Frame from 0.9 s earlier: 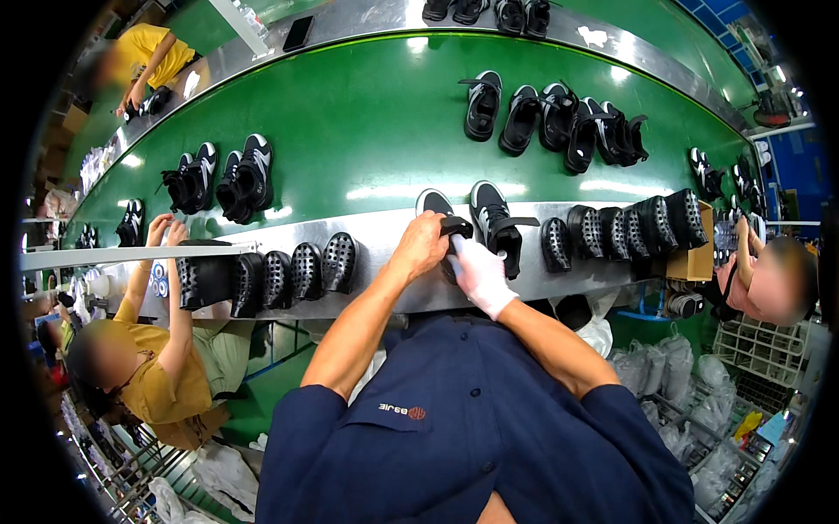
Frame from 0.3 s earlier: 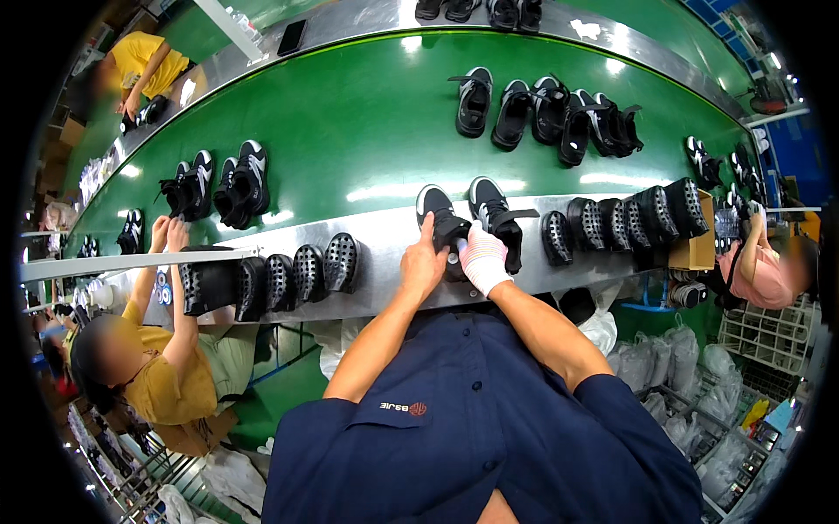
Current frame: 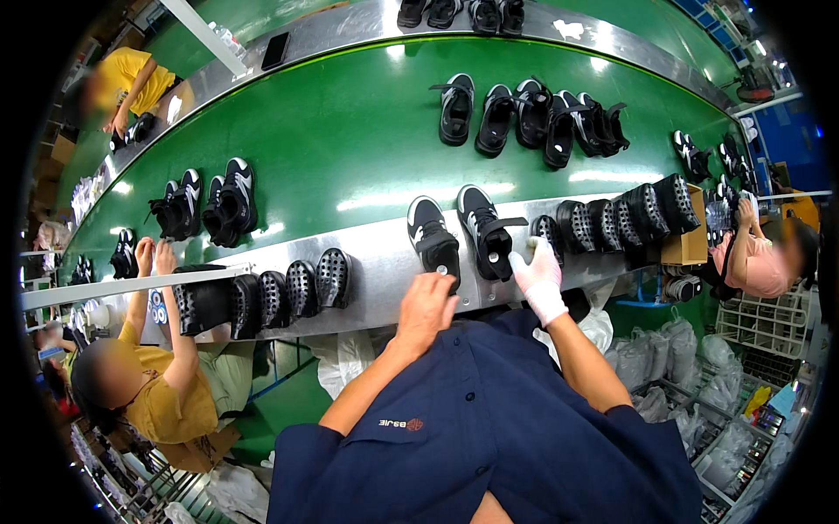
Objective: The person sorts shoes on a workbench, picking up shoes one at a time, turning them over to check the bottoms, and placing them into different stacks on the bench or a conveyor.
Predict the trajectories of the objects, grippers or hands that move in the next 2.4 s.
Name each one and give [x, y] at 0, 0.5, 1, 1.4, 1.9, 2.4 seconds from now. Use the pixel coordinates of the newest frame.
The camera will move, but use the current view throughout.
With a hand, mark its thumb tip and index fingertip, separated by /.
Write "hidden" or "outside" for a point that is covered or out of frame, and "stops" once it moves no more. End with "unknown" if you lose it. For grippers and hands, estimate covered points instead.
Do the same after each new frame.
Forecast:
pair of black and grey sneakers: [460, 238] [401, 193] [312, 176] stops
pair of black and grey sneakers: [476, 114] [476, 114] [476, 114] [457, 112] [449, 231] [452, 228]
pair of black and grey sneakers: [545, 123] [545, 123] [534, 114] [557, 100] [552, 109] [552, 109]
black perforated shoe insert: [547, 237] [547, 237] [547, 237] [547, 237] [541, 245] [537, 259]
left hand: [453, 299]/[449, 270] [428, 232]/[411, 227] [463, 173]/[468, 142] [460, 154]/[455, 141] [460, 279]/[456, 272] [534, 235]/[524, 226]
right hand: [516, 249]/[530, 238] [527, 197]/[536, 177] [523, 144]/[533, 142] [555, 120]/[566, 121] [540, 271]/[558, 259] [553, 287]/[565, 270]

